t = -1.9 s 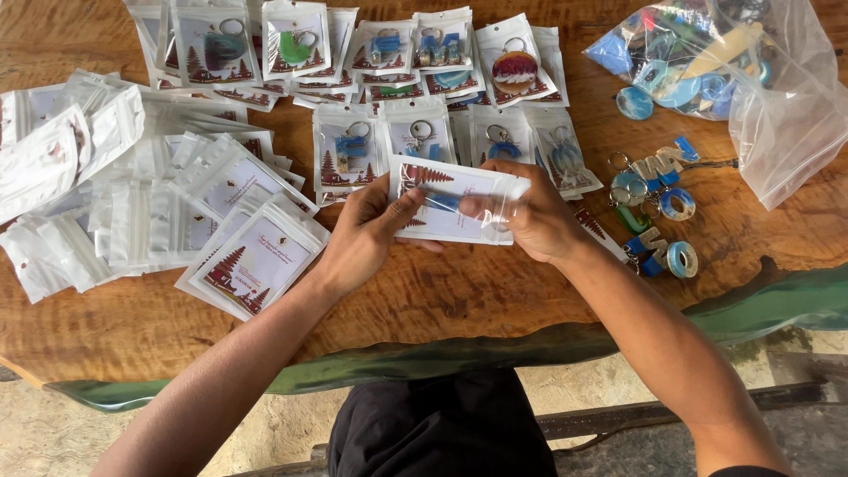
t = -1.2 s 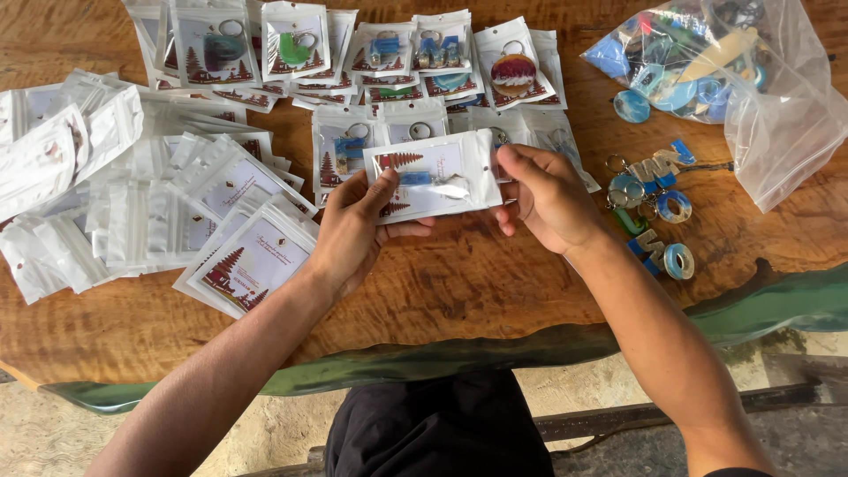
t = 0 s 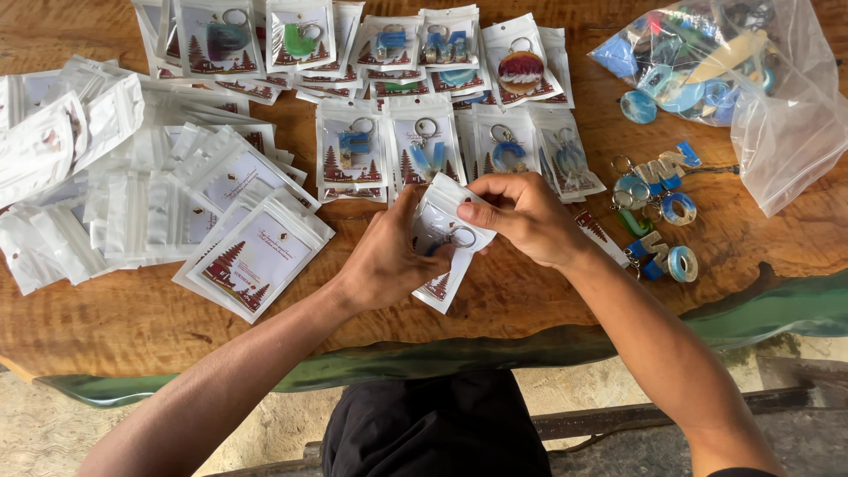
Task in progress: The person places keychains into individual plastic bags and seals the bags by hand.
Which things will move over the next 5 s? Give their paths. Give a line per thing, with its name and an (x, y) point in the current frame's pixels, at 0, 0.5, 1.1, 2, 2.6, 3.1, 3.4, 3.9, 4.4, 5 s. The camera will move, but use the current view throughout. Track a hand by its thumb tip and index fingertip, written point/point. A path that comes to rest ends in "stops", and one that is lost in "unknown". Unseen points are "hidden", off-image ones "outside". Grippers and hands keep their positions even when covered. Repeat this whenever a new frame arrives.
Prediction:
white zip bag with printed temple card: (445, 242) (451, 233) (446, 250) (452, 267) (441, 263) (442, 262) (438, 256) (438, 259) (420, 217) (411, 212)
blue letter I keychain: (432, 248) (435, 244) (436, 268) (445, 283) (434, 280) (436, 279) (431, 273) (432, 275) (416, 236) (410, 233)
left hand: (448, 256)/(439, 205) (448, 251)/(444, 187) (439, 212)/(440, 210) (443, 226)/(419, 242) (436, 224)/(403, 242) (426, 219)/(413, 240) (418, 214)/(412, 232) (419, 212)/(413, 230) (391, 170)/(389, 194) (399, 165)/(400, 186)
right hand: (462, 207)/(460, 210) (469, 197)/(467, 200) (457, 215)/(452, 213) (447, 226)/(453, 235) (452, 226)/(460, 239) (451, 225)/(458, 233) (459, 214)/(466, 236) (457, 219)/(463, 235) (449, 265)/(442, 264) (451, 264)/(444, 267)

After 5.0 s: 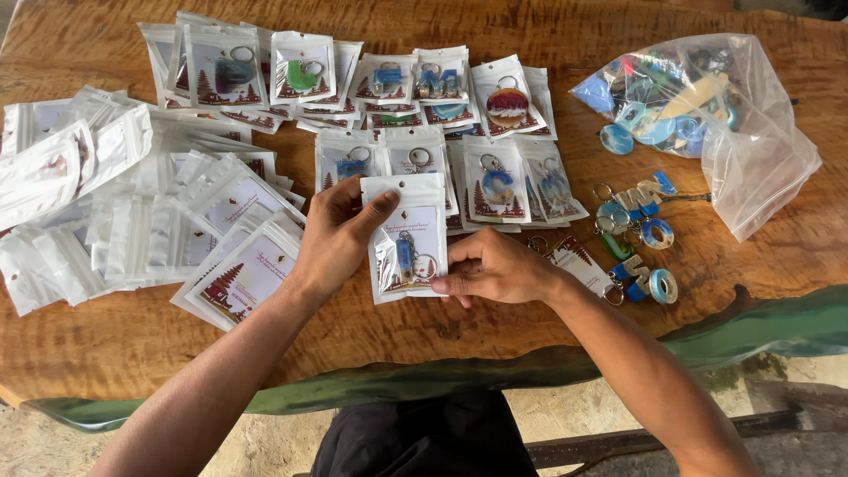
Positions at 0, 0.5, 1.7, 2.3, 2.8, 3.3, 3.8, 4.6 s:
white zip bag with printed temple card: (405, 237) (420, 197) (353, 157) stops
blue letter I keychain: (404, 257) (417, 215) (351, 168) stops
white zip bag with printed temple card: (252, 276) (252, 276) (252, 276) (252, 276) (268, 278) (286, 249) (415, 224) (444, 221)
left hand: (394, 193)/(396, 212) (400, 201)/(401, 211) (333, 169)/(323, 152) (317, 267)/(263, 243) (321, 268)/(288, 202) (307, 211)/(306, 198) (385, 187)/(377, 175) (400, 229)/(405, 235)
right hand: (443, 287)/(437, 291) (447, 254)/(444, 265) (442, 256)/(433, 257) (442, 261)/(432, 259) (444, 257)/(435, 254) (445, 257)/(436, 254) (455, 241)/(448, 238) (481, 198)/(487, 174)

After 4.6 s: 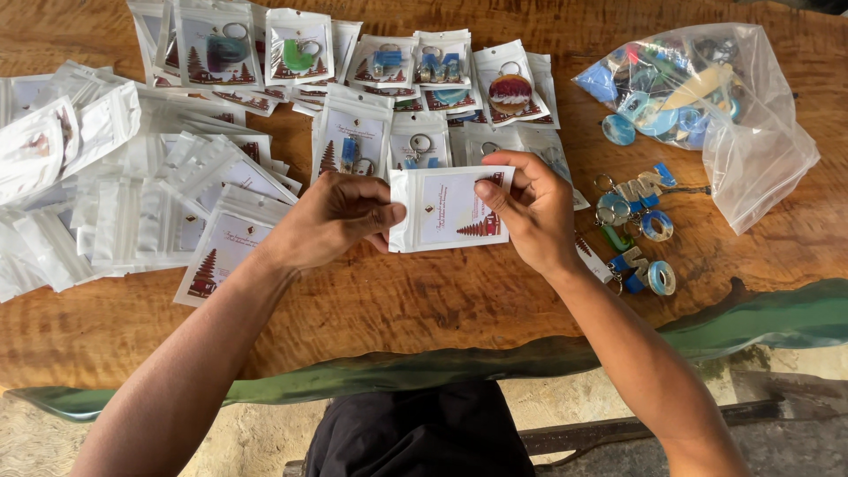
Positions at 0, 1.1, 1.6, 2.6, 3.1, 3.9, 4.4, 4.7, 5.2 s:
white zip bag with printed temple card: (450, 208) (427, 177) (420, 186) (385, 170) (388, 171) (383, 171) (377, 167) (387, 178) (389, 181)
blue and beige letter M keychain: (639, 195) (639, 195) (639, 195) (637, 188) (637, 186) (632, 130) (490, 209) (463, 224) (454, 226)
left hand: (400, 217)/(404, 223) (453, 240)/(454, 227) (441, 245)/(452, 203) (411, 216)/(432, 186) (415, 216)/(433, 183) (410, 216)/(428, 181) (406, 208)/(420, 157) (418, 222)/(434, 165) (423, 242)/(437, 173)
right hand: (482, 186)/(489, 161) (467, 228)/(460, 221) (458, 226)/(456, 230) (580, 175)/(587, 145) (620, 197)/(638, 163) (634, 120)/(648, 106) (477, 214)/(483, 194) (468, 214)/(465, 216) (465, 218)/(460, 223)

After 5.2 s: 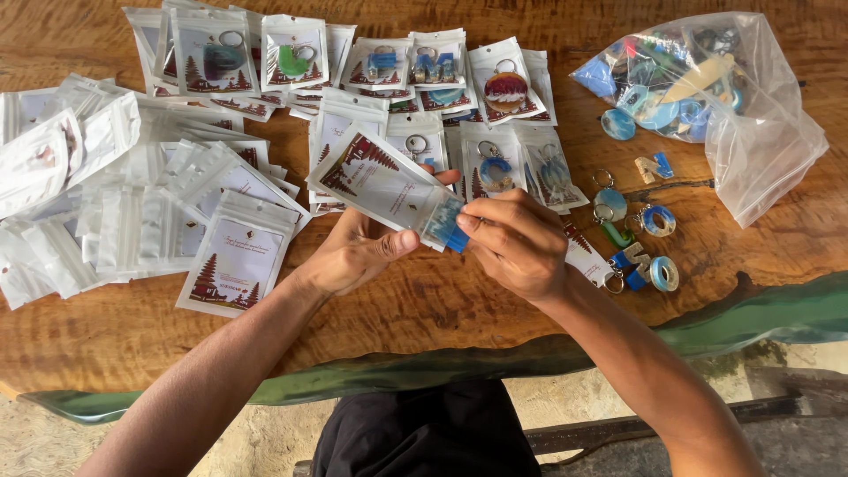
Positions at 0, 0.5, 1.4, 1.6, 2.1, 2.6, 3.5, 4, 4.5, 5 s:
white zip bag with printed temple card: (384, 183) (372, 174) (360, 173) (359, 175) (366, 188) (372, 200) (399, 192) (396, 232) stops
blue and beige letter M keychain: (450, 225) (439, 219) (427, 228) (431, 224) (440, 220) (448, 219) (470, 204) (439, 236) (445, 248) (447, 246)
left hand: (420, 242)/(433, 173) (413, 238)/(429, 171) (396, 190)/(439, 180) (401, 201)/(434, 189) (406, 198)/(449, 184) (439, 204)/(452, 191) (413, 256)/(358, 110) (454, 280)/(436, 190) (455, 282)/(449, 192) (455, 291)/(449, 197)
right hand: (462, 218)/(456, 222) (463, 222)/(454, 229) (452, 231)/(449, 237) (449, 221)/(456, 207) (454, 222)/(463, 198) (461, 224)/(455, 191) (470, 214)/(463, 190) (446, 245)/(447, 224) (456, 254)/(463, 247) (451, 249)/(465, 246)

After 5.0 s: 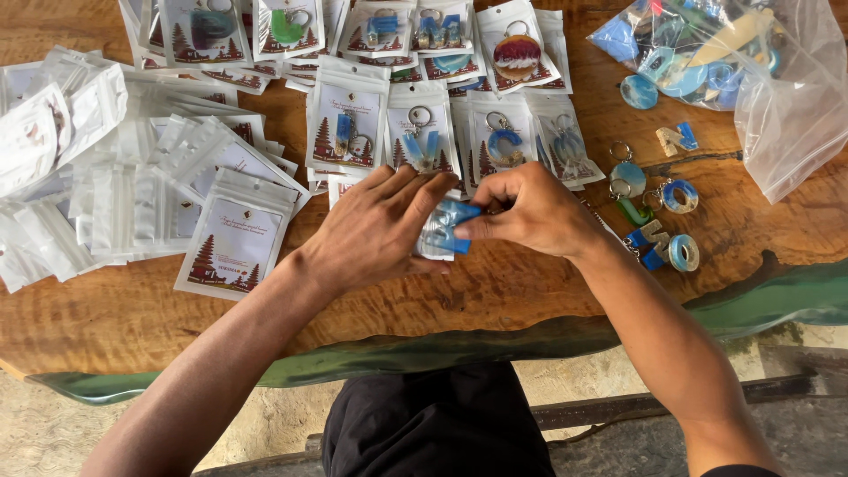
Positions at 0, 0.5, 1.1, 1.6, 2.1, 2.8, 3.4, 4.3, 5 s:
white zip bag with printed temple card: (395, 217) (395, 218) (389, 212) (390, 214) (390, 214) (392, 234) (401, 229) (410, 225) (426, 256)
blue and beige letter M keychain: (450, 227) (451, 228) (441, 215) (443, 212) (442, 216) (439, 218) (439, 209) (444, 201) (454, 240)
left hand: (461, 274)/(454, 174) (461, 275)/(454, 179) (456, 258)/(440, 155) (467, 257)/(443, 155) (462, 252)/(444, 156) (385, 202)/(395, 207) (390, 194)/(404, 201) (402, 192)/(417, 194) (422, 214)/(436, 219)
right hand: (456, 229)/(471, 226) (463, 212)/(465, 225) (457, 209)/(460, 220) (459, 204)/(457, 210) (453, 205)/(454, 217) (457, 212)/(448, 208) (449, 209)/(447, 205) (455, 200)/(455, 192) (456, 241)/(434, 220)

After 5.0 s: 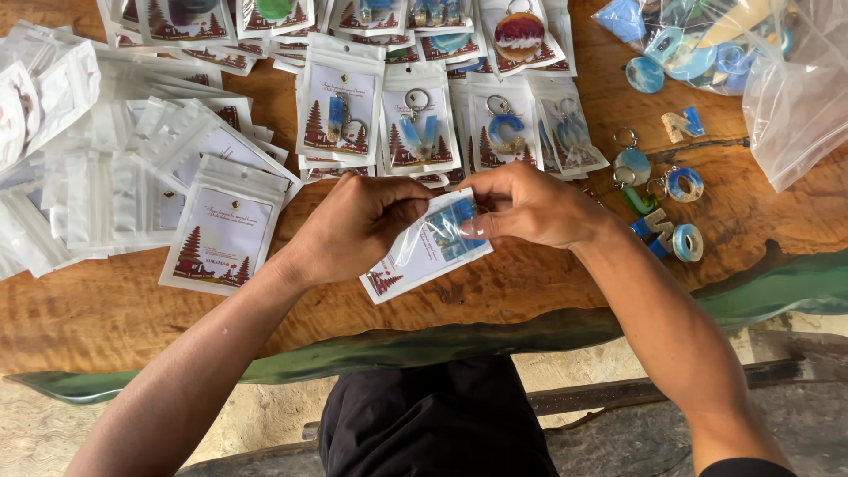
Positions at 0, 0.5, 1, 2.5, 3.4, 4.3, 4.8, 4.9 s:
white zip bag with printed temple card: (425, 246) (425, 253) (418, 219) (433, 202) (428, 186) (439, 204) stops
blue and beige letter M keychain: (454, 229) (443, 243) (428, 212) (435, 203) (414, 188) (424, 205) stops
left hand: (421, 202)/(435, 208) (429, 209)/(444, 215) (406, 198)/(423, 182) (394, 169)/(407, 152) (418, 201)/(402, 144) (443, 216)/(427, 153) stops
right hand: (456, 231)/(433, 208) (452, 248)/(440, 231) (497, 168)/(493, 158) (464, 198)/(464, 190) (476, 197)/(473, 188) (445, 213)/(457, 205) (457, 216)/(460, 203) (453, 215)/(460, 200)

